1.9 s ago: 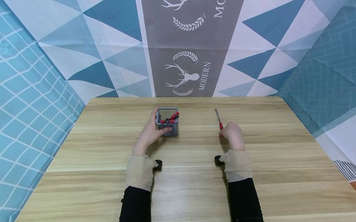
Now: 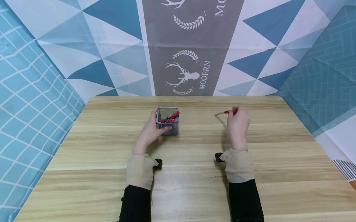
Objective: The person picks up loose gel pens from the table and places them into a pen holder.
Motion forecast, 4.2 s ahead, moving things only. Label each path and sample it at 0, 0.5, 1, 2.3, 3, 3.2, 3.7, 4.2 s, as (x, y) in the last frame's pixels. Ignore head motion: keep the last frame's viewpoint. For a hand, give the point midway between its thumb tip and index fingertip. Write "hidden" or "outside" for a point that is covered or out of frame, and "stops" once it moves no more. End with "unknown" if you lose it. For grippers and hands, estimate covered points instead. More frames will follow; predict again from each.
red gel pen: (226, 112) (227, 112) (224, 108) (189, 105) (177, 114) (174, 115) (170, 118) (170, 119)
right hand: (230, 110) (233, 104) (230, 100) (198, 101) (181, 109) (177, 111) (173, 114) (170, 116)

